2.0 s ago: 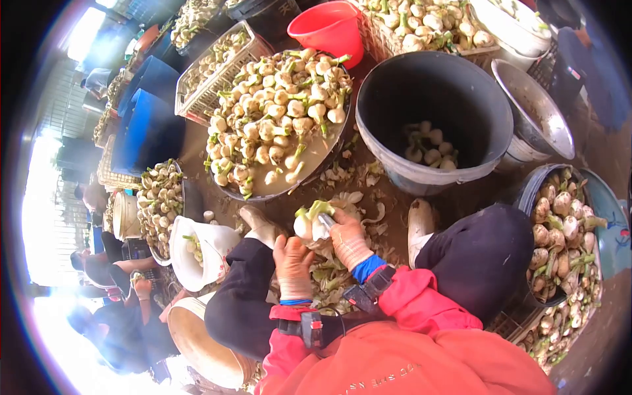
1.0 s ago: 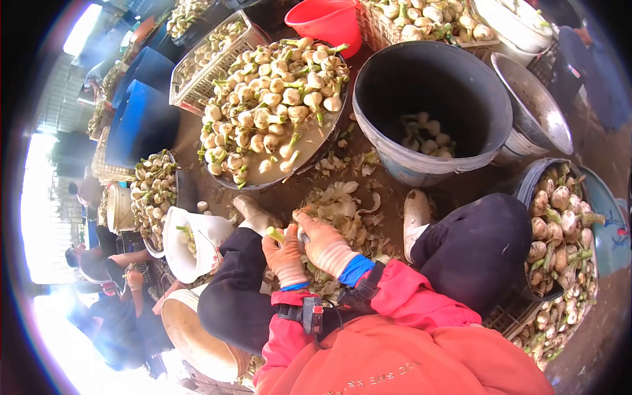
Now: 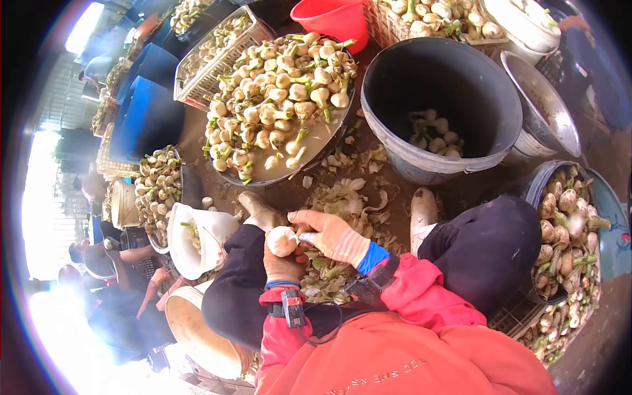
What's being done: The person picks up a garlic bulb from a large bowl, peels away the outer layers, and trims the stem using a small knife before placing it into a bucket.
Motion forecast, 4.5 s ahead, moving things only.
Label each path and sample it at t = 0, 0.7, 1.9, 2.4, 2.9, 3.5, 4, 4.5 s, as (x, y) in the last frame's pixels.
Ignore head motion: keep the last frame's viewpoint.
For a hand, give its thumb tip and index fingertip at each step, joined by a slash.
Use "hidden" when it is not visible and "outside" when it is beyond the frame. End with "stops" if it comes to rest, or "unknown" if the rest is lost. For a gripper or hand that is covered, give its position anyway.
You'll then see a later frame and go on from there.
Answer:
small knife: (307, 238) hidden (324, 212) (320, 222) (319, 223) (315, 226) (311, 233) (311, 232)
garlic bulb with stem: (281, 241) (343, 120) (448, 137) stops
small garlic bulb: (292, 163) hidden (313, 220) (291, 227) (308, 233) (300, 232) (290, 226) (294, 226)
left hand: (268, 232)/(286, 231) (266, 142)/(306, 126) (325, 227)/(311, 209) (281, 233)/(281, 216) (315, 234)/(304, 220) (311, 234)/(282, 213) (284, 204)/(300, 205) (306, 216)/(290, 211)
right hand: (304, 237)/(290, 216) (327, 248)/(315, 239) (319, 209)/(316, 191) (324, 224)/(319, 208) (313, 218)/(306, 205) (307, 223)/(304, 220) (305, 233)/(300, 225) (305, 237)/(300, 230)

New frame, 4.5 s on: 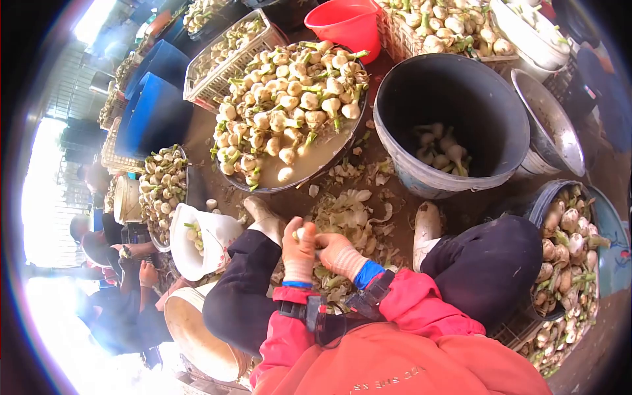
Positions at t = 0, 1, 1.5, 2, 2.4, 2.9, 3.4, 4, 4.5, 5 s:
small knife: (318, 242) (318, 240) (336, 228) (323, 243) (327, 231) (328, 226) (331, 228) (323, 225) (317, 235) (315, 245)
small garlic bulb: (300, 235) (303, 247) (271, 236) hidden hidden hidden hidden hidden hidden hidden
garlic bulb with stem: (285, 174) (285, 174) (285, 174) (281, 169) (294, 167) (321, 234) (294, 236) (312, 240) (302, 236) (296, 244)
left hand: (313, 226)/(297, 220) (290, 240)/(297, 232) (250, 235)/(266, 228) (280, 170)/(267, 168) (305, 172)/(290, 173) (334, 243)/(312, 220) (274, 236)/(292, 226) (313, 244)/(295, 222) (300, 239)/(287, 218) (278, 226)/(296, 225)
right hand: (311, 247)/(306, 240) (314, 238)/(306, 223) (338, 229)/(331, 214) (328, 245)/(320, 233) (326, 227)/(325, 219) (324, 224)/(320, 208) (326, 226)/(318, 212) (318, 227)/(314, 218) (311, 231)/(311, 230) (310, 242)/(309, 226)

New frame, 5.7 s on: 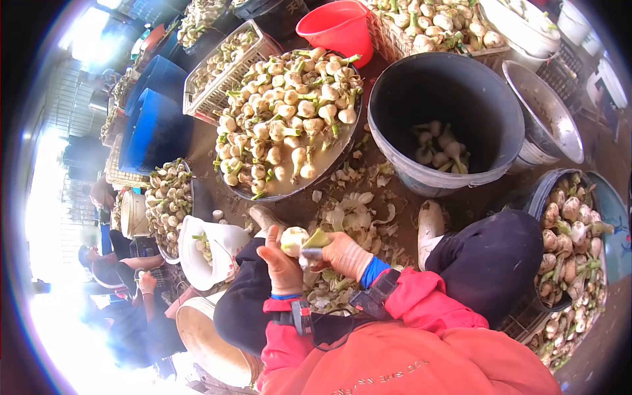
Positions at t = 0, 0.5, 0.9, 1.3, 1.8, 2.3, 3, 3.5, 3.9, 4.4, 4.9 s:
small knife: (311, 254) (326, 244) (335, 246) (334, 241) (333, 231) (321, 238) (334, 254) (331, 245) (328, 237) (324, 226) (332, 237)
garlic bulb with stem: (294, 241) (308, 259) (306, 266) (310, 259) (296, 250) (311, 251) (306, 229) (455, 132) stops
garlic bulb with stem: (307, 171) (307, 171) (307, 171) (307, 171) (307, 171) (307, 171) (307, 171) (306, 171) (305, 171) (315, 236) (315, 245)
left hand: (265, 251)/(278, 225) (295, 261)/(299, 244) (295, 271)/(301, 247) (313, 255)/(304, 244) (279, 249)/(284, 246) (293, 249)/(296, 243) (285, 229)/(297, 217) (317, 166)/(308, 161) (317, 169)/(306, 161) (321, 238)/(314, 218) (317, 252)/(304, 233)
right hand: (307, 253)/(305, 245) (324, 242)/(326, 233) (339, 245)/(340, 230) (320, 250)/(307, 232) (327, 229)/(320, 213) (325, 233)/(318, 223) (340, 257)/(331, 248) (331, 254)/(327, 249) (328, 240)/(326, 234) (325, 223)/(318, 205) (325, 236)/(317, 223)

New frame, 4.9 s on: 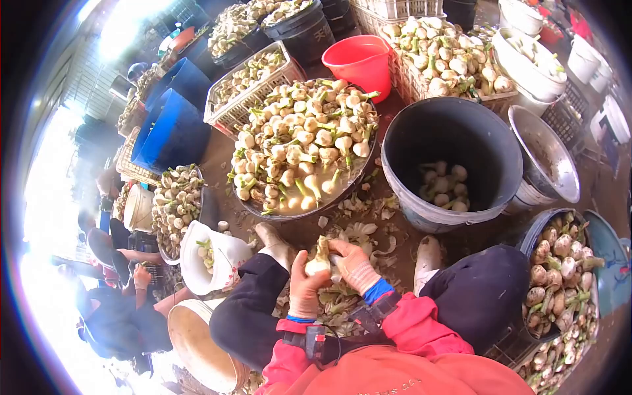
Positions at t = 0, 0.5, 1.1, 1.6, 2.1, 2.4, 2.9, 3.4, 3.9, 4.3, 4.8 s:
small knife: (336, 260) (332, 256) (336, 250) (340, 250) (329, 260) (354, 234) (321, 262) (329, 276) (332, 269) (336, 255) (330, 255)
garlic bulb with stem: (318, 267) (319, 265) (319, 259) (313, 270) (320, 274) (313, 264) (305, 269) (161, 346) hidden hidden hidden
garlic bulb with stem: (308, 202) (308, 202) (308, 202) (308, 202) (308, 202) (308, 202) (308, 202) (308, 202) (312, 197) (315, 192) (316, 262)
left hand: (321, 271)/(310, 253) (334, 271)/(295, 249) (299, 255)/(316, 257) (301, 272)/(309, 257) (313, 272)/(313, 255) (295, 267)/(302, 258) (288, 274)/(292, 263) (182, 306)/(184, 269) (315, 200)/(307, 194) (323, 194)/(314, 190) (326, 270)/(306, 246)
right hand: (330, 258)/(324, 245) (328, 255)/(325, 244) (335, 254)/(329, 242) (339, 248)/(335, 241) (325, 260)/(320, 251) (350, 233)/(348, 220) (328, 263)/(317, 251) (328, 276)/(326, 272) (335, 271)/(329, 264) (335, 256)/(332, 253) (327, 257)/(326, 244)

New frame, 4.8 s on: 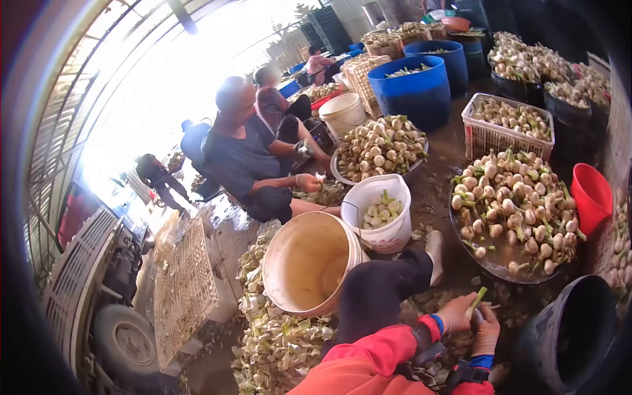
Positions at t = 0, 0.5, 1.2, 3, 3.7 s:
small knife: (478, 315) (478, 317) (478, 319) (479, 324) (500, 331)
garlic bulb with stem: (471, 310) (466, 320) (467, 318) (465, 330) (468, 302)
left hand: (469, 322)/(475, 293) (452, 335)/(471, 309) (466, 313)/(472, 309) (467, 329)/(477, 314) (457, 296)/(470, 291)
right hand: (477, 314)/(483, 304) (465, 324)/(466, 313) (476, 320)/(476, 310) (478, 324)/(482, 314) (495, 328)/(503, 322)

